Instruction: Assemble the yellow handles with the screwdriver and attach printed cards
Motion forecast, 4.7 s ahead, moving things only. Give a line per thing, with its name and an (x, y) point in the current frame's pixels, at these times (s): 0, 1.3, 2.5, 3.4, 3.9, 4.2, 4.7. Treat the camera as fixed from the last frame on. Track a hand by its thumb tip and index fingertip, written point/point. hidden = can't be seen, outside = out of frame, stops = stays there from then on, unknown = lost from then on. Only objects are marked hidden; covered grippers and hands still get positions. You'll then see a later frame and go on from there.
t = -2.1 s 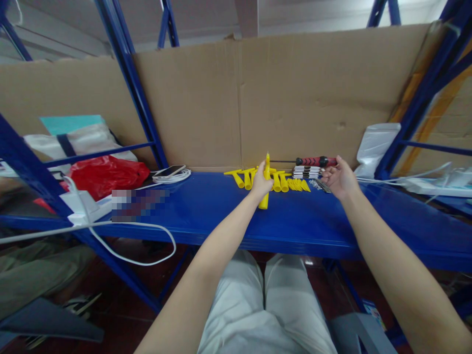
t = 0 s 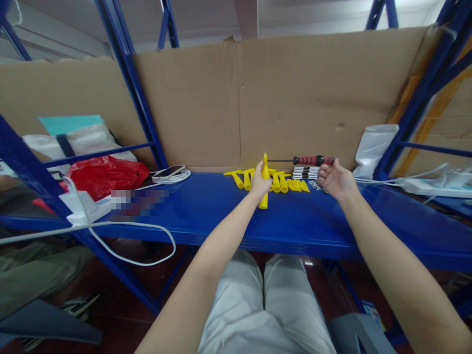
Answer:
right hand: (333, 152)/(325, 161) (328, 153)/(326, 165) (327, 154)/(325, 166) (326, 155)/(325, 166) (323, 156)/(326, 166) (323, 155)/(326, 166) (330, 154)/(331, 168)

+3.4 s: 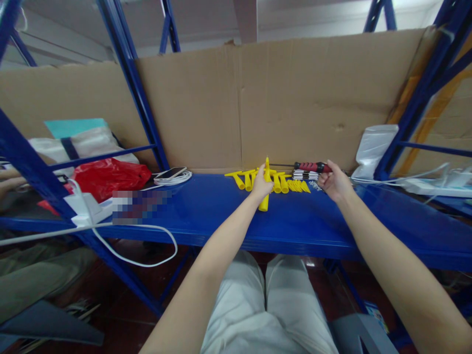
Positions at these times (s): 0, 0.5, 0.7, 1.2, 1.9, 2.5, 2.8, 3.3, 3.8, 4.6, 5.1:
yellow T-shaped handle: (266, 183) (266, 183) (266, 183) (268, 184) (269, 184) (269, 184) (266, 185) (267, 192) (269, 194) (271, 194) (276, 196)
red and black screwdriver: (304, 166) (304, 164) (305, 165) (308, 165) (302, 179) (286, 193) stops
left hand: (273, 184)/(264, 161) (273, 184)/(264, 161) (272, 184)/(265, 161) (273, 185)/(270, 160) (272, 184)/(276, 160) (272, 183)/(276, 162) (268, 185)/(270, 165) (270, 190)/(271, 174) (273, 187)/(276, 179) (273, 187)/(276, 177) (281, 188)/(281, 180)
right hand: (326, 156)/(325, 167) (322, 156)/(326, 166) (323, 156)/(326, 167) (330, 155)/(331, 168) (314, 162)/(324, 172) (295, 189)/(300, 195) stops

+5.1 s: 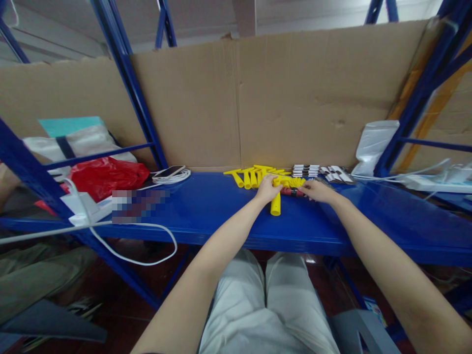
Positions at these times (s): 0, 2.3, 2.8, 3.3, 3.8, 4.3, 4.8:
black and white printed card: hidden (339, 173) (339, 173) (337, 141) (283, 169) stops
left hand: (281, 185)/(280, 177) (274, 180)/(278, 177) (274, 181)/(280, 178) (272, 179)/(273, 168) (268, 175)/(273, 170) (269, 179)/(270, 168) (267, 177)/(265, 166)
right hand: (297, 188)/(301, 194) (334, 179)/(340, 173) (335, 178)/(338, 175) (332, 160)/(336, 151) (298, 170)/(293, 169) (300, 178)/(296, 174) (297, 175)/(295, 178)

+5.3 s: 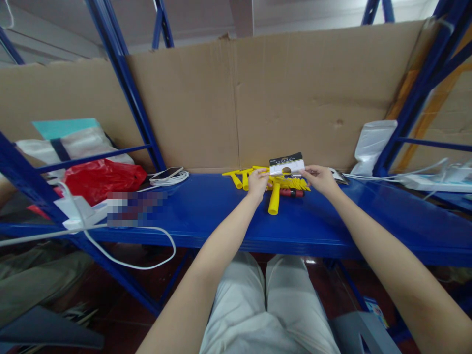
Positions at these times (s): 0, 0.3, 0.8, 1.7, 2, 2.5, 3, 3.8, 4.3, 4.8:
yellow T-shaped handle: (275, 196) (275, 196) (276, 193) (250, 176) (260, 179) (284, 185) (291, 200) stops
black and white printed card: (286, 164) (294, 167) (292, 163) (281, 172) (279, 171) (277, 174) (281, 173) (285, 163) (281, 165) (280, 166)
left hand: (269, 176)/(267, 169) (276, 181)/(273, 182) (282, 184)/(277, 181) (250, 169)/(249, 169) (257, 168)/(260, 171) (271, 170)/(271, 171) unknown

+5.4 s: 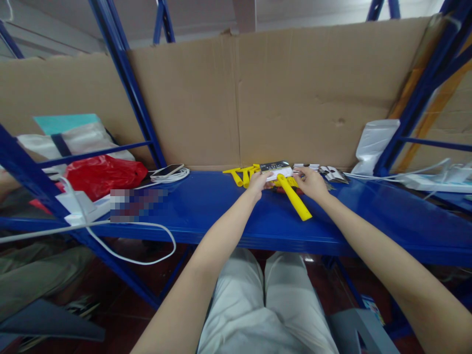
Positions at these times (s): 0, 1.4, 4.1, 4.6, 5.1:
yellow T-shaped handle: (293, 197) (295, 191) (454, 213) (456, 214) (458, 214)
black and white printed card: (277, 171) (276, 174) (393, 188) stops
right hand: (293, 174)/(290, 170) (286, 188)/(272, 181) (400, 191)/(399, 190) unknown

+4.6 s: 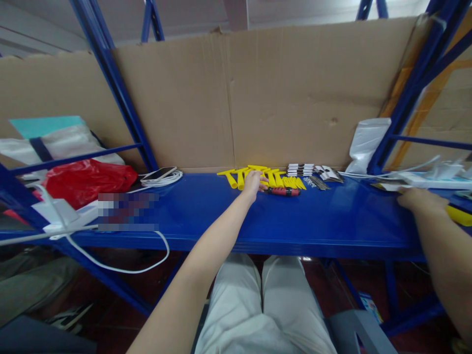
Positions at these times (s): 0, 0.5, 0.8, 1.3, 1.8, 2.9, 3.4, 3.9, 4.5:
yellow T-shaped handle: (449, 211) (451, 211) (438, 206) stops
yellow T-shaped handle: hidden hidden hidden (246, 176) (246, 175) (250, 174) (294, 165) (301, 170) (285, 174)
left hand: (261, 173)/(263, 170) (261, 173)/(263, 171) (261, 176)/(264, 175) (261, 185)/(264, 184) (262, 184)/(260, 183) (259, 172)/(260, 177) (281, 182)/(286, 182) (283, 190)/(291, 178) (276, 191)/(278, 181)

